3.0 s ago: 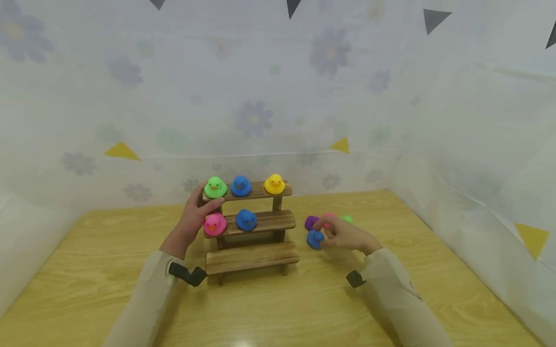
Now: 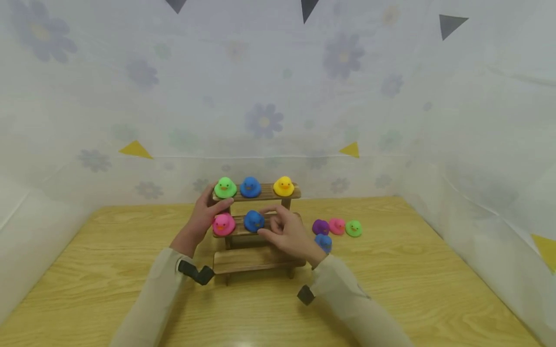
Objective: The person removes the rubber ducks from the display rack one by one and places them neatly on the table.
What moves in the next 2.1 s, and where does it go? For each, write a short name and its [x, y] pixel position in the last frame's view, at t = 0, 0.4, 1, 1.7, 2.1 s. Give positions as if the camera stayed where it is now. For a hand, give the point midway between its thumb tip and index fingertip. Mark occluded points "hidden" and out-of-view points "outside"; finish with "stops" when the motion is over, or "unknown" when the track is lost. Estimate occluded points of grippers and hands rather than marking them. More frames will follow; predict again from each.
blue rubber duck: [254, 222] [254, 222] [255, 221] [270, 221] [279, 217]
right hand: [261, 223] [257, 220] [259, 220] [273, 219] [281, 216]

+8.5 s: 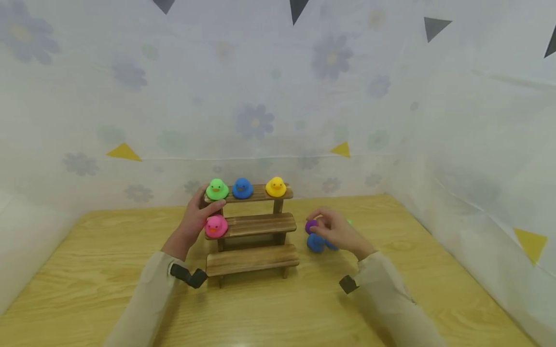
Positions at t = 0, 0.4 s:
right hand: [311, 226] [298, 229]

